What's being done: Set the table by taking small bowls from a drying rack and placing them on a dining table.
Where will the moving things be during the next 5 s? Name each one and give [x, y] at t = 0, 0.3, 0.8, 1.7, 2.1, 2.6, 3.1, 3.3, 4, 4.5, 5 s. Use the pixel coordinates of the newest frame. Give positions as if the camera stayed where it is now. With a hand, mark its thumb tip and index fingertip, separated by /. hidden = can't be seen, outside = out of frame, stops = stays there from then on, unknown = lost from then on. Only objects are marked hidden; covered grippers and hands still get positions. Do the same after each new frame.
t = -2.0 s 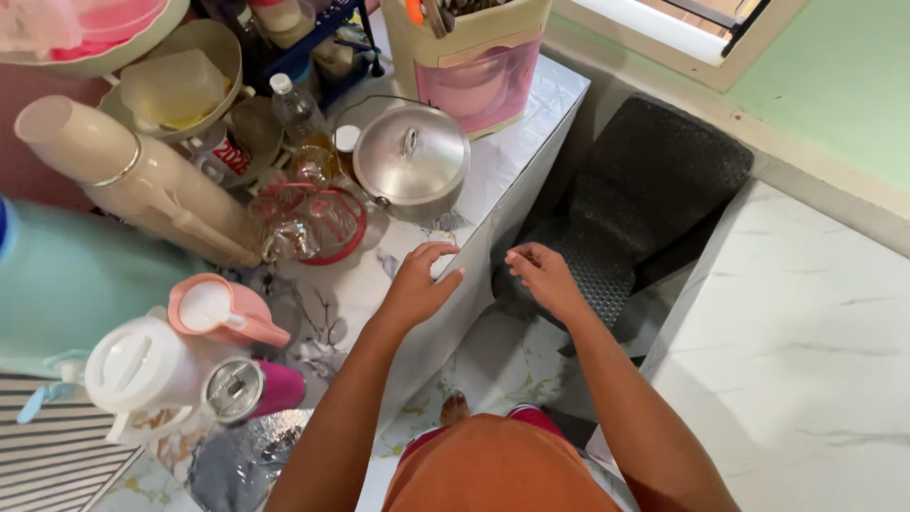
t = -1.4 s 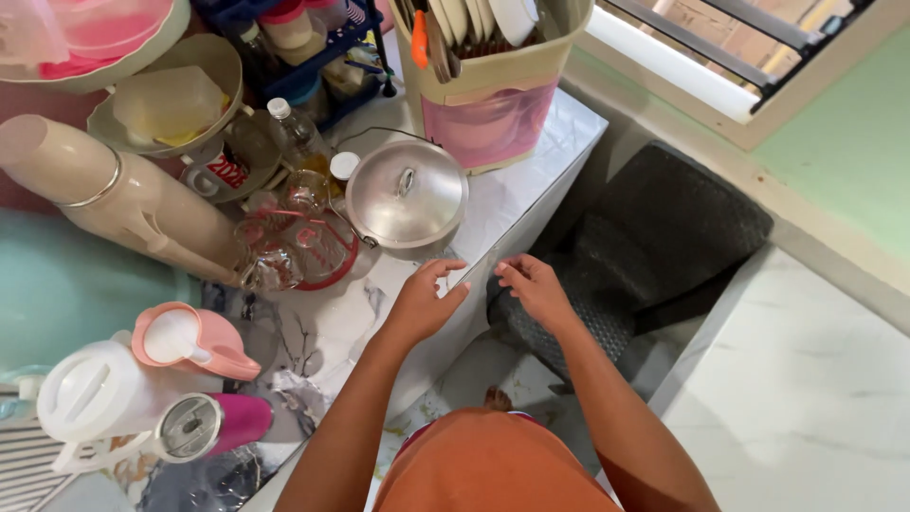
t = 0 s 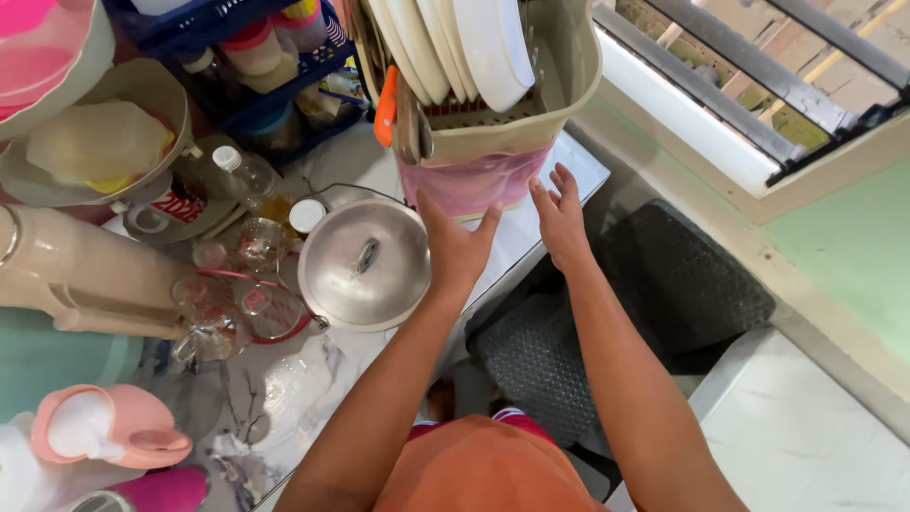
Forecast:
pink translucent dish rack door: [475, 185] [490, 183] [488, 186] [498, 171] [499, 168] [497, 167] [501, 167] [499, 168] [506, 164] [512, 178] [508, 199]
left hand: [500, 206]/[420, 188] [491, 168]/[410, 160] [485, 155]/[432, 156] [493, 155]/[429, 143] [485, 165]/[431, 150] [491, 173]/[432, 147] [492, 172]/[432, 147] [491, 174]/[431, 150] [491, 166]/[443, 135] [489, 165]/[433, 131] [512, 183]/[484, 154]
right hand: [534, 181]/[558, 165] [554, 149]/[585, 126] [544, 134]/[569, 97] [553, 114]/[568, 83] [555, 112]/[575, 105] [552, 126]/[555, 131] [550, 137]/[544, 151] [550, 129]/[544, 154] [555, 130]/[545, 155] [555, 172]/[542, 191] [587, 178]/[583, 178]

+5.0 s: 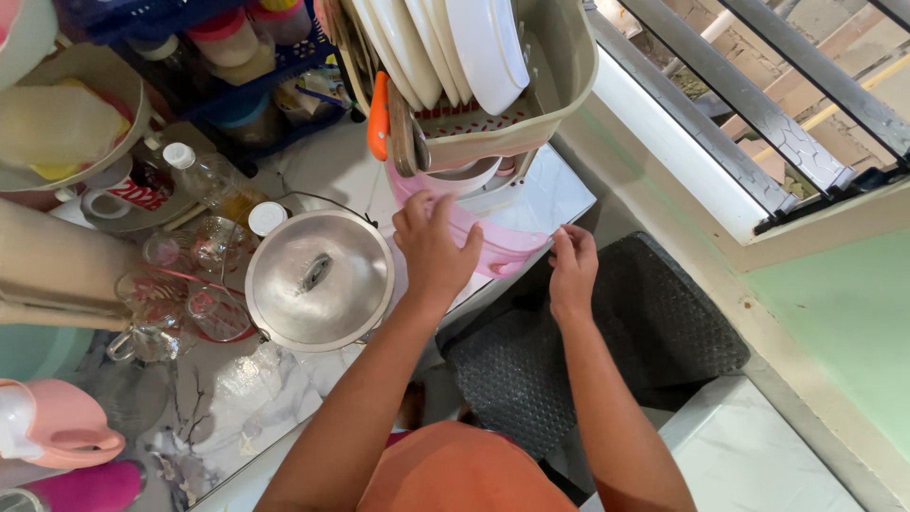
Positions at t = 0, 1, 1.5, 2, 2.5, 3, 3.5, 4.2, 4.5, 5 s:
pink translucent dish rack door: [481, 239] [436, 276] [425, 277] [428, 277] [429, 273] [409, 235] stops
small white bowl: hidden hidden hidden hidden [498, 190] [497, 198] [494, 210] [486, 215] [480, 223] [441, 265]
left hand: [478, 230]/[452, 196] [487, 249]/[479, 245] [482, 248]/[476, 251] [480, 241]/[475, 246] [481, 242]/[477, 246] [484, 235]/[466, 185] [490, 255]/[467, 191] [508, 263]/[462, 174] [501, 274]/[461, 181] [450, 317]/[410, 226]
right hand: [562, 232]/[560, 229] [476, 190]/[490, 179] [486, 166]/[492, 151] [498, 176]/[502, 168] [497, 205]/[505, 196] [498, 222]/[507, 208] [504, 243]/[511, 231] [509, 261]/[522, 200] [481, 294]/[499, 198] [424, 323]/[463, 236]

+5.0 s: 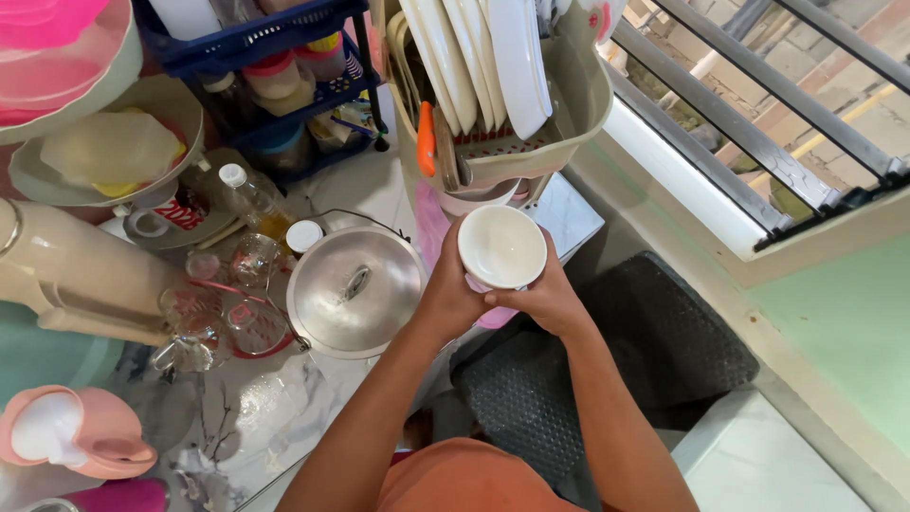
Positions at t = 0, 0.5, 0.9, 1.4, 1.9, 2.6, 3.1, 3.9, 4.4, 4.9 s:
small white bowl: [502, 247] [462, 317] [454, 363] [405, 416] [323, 446] outside outside outside outside outside
left hand: [515, 291]/[475, 213] [463, 362]/[438, 282] [451, 408]/[428, 326] [390, 471]/[378, 379] [266, 452]/[299, 414] [157, 503]/[202, 485] outside outside outside outside
right hand: [490, 299]/[514, 225] [442, 371]/[486, 288] [428, 416]/[480, 334] [387, 471]/[424, 391] [302, 504]/[358, 430] outside/[235, 497] outside outside outside outside

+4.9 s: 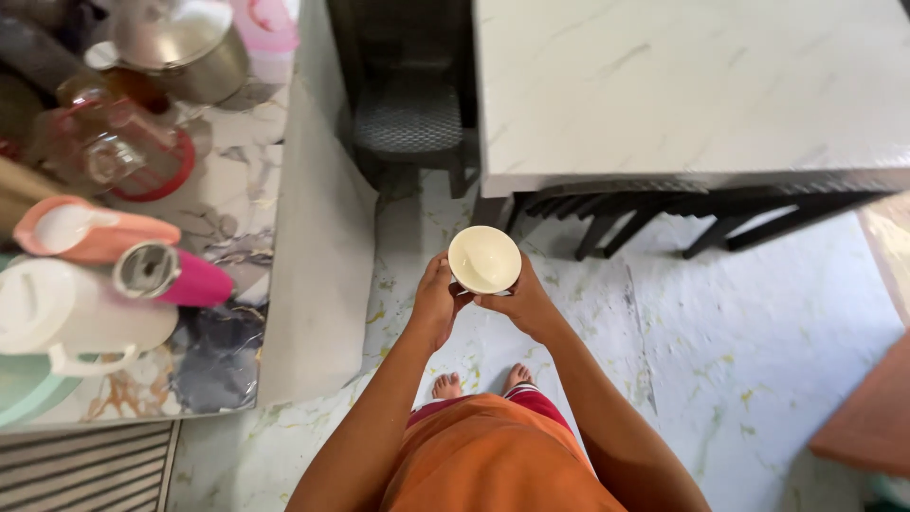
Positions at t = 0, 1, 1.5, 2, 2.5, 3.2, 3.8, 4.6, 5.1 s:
small white bowl: [483, 260] [710, 369] [750, 360] [758, 295] [787, 269] [882, 266] [892, 226] [876, 151] [853, 118]
left hand: [442, 261]/[459, 251] [680, 358]/[692, 350] [723, 345]/[732, 341] [736, 272]/[742, 273] [769, 246]/[774, 248] [865, 250]/[863, 251] [883, 203]/[880, 207] [871, 142]/[868, 136] [868, 135]/[847, 107]
right hand: [475, 300]/[489, 247] [722, 418]/[738, 366] [766, 406]/[786, 360] [764, 324]/[794, 290] [797, 293]/[822, 262] outside outside outside [891, 135]/[879, 106]

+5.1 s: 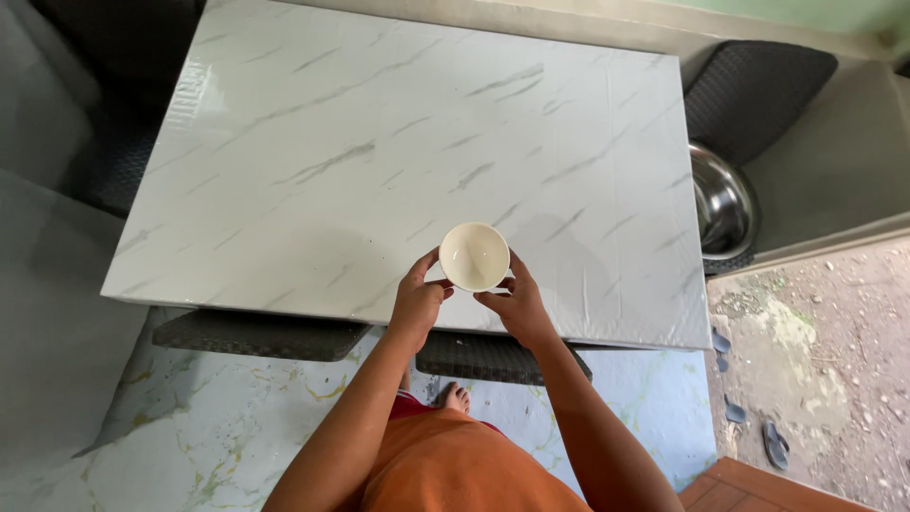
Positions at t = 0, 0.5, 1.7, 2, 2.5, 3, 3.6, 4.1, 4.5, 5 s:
small white bowl: [473, 256] [427, 201] [429, 144] [430, 143] [429, 130] stops
left hand: [438, 294]/[444, 248] [363, 178]/[387, 189] [375, 113]/[403, 132] [376, 115]/[404, 132] [374, 141]/[395, 154] [358, 162]/[389, 176] [352, 214]/[379, 222] [380, 303]/[395, 297] [365, 361]/[370, 347] [250, 452]/[262, 428]
right hand: [476, 294]/[497, 247] [421, 220]/[449, 192] [423, 153]/[447, 128] [423, 152]/[450, 128] [427, 171]/[459, 158] [424, 201]/[432, 201] [429, 244]/[434, 240] [449, 312]/[450, 300] [436, 334]/[437, 323] [327, 392]/[330, 378]

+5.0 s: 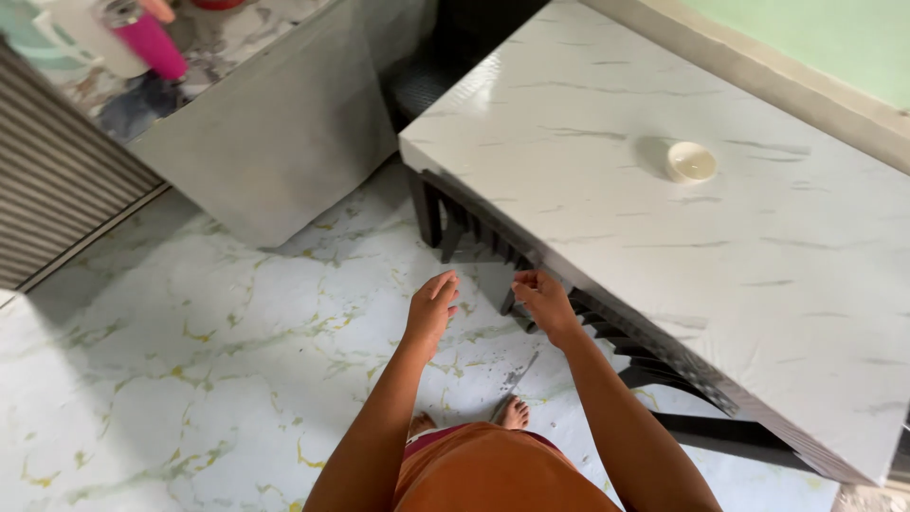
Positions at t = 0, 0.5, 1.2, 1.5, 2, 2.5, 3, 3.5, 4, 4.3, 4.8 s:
left hand: [450, 279]/[454, 274] [308, 300]/[315, 291] [293, 245]/[298, 236] [296, 194]/[304, 193] [283, 146]/[291, 146] [248, 88]/[266, 98] [260, 49]/[279, 62] outside/[291, 13] outside outside outside
right hand: [515, 285]/[516, 279] [385, 276]/[385, 282] [360, 230]/[357, 232] [360, 181]/[358, 184] [339, 136]/[352, 134] [309, 99]/[331, 96] [320, 67]/[328, 72] [329, 20]/[337, 26] outside outside outside

